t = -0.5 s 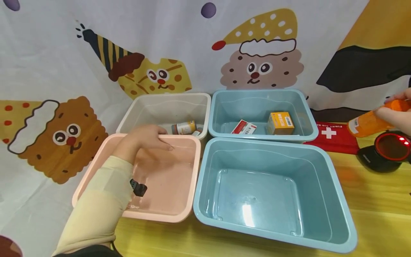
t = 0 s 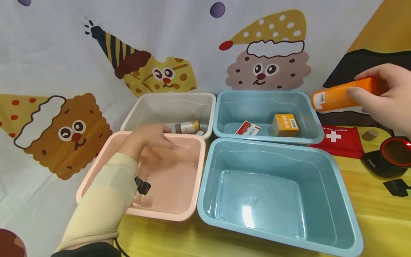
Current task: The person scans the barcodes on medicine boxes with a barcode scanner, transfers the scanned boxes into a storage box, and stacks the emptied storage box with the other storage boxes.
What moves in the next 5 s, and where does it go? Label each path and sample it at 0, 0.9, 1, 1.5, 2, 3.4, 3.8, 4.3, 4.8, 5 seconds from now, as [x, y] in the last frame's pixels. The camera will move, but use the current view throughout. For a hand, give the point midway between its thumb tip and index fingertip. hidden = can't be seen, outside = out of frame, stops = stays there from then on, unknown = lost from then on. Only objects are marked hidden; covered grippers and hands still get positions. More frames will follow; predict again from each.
orange medicine bottle: [344, 96] [228, 106] [218, 108] [201, 123] [196, 129] [199, 134] stops
left hand: [174, 145] [174, 144] [174, 144] [174, 144] [174, 145] [173, 145] [174, 145] [175, 146] [176, 145] [181, 140]
right hand: [360, 81] [231, 101] [222, 103] [201, 121] [194, 129] [224, 143] [264, 141] [308, 145] [332, 164] [337, 163]

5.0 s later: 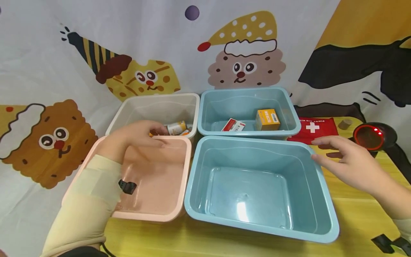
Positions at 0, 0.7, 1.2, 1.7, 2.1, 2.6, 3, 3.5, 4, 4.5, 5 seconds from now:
empty blue plastic storage box: [257, 188] [257, 188] [259, 187] [268, 182] [280, 174] [260, 168] [243, 159] [213, 150] [151, 148] [106, 144] [95, 154]
left hand: [167, 140] [205, 147] [207, 150] [208, 144] [206, 127] [176, 118] [149, 110] [118, 92] [71, 89] [32, 88] [32, 103]
right hand: [313, 151] [316, 158] [316, 163] [325, 154] [348, 142] [339, 128] [329, 107] [304, 103] [237, 113] [182, 127] [167, 136]

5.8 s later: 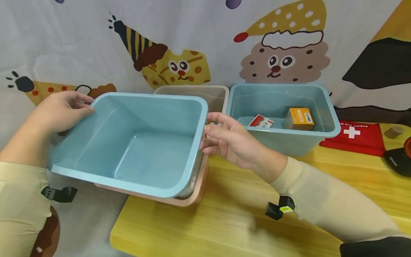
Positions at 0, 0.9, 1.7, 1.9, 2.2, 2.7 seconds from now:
empty blue plastic storage box: [136, 143] [145, 149] [153, 158] [153, 160] [154, 160] hidden
left hand: [91, 104] [104, 116] [113, 126] stops
right hand: [203, 123] [202, 133] [207, 146] stops

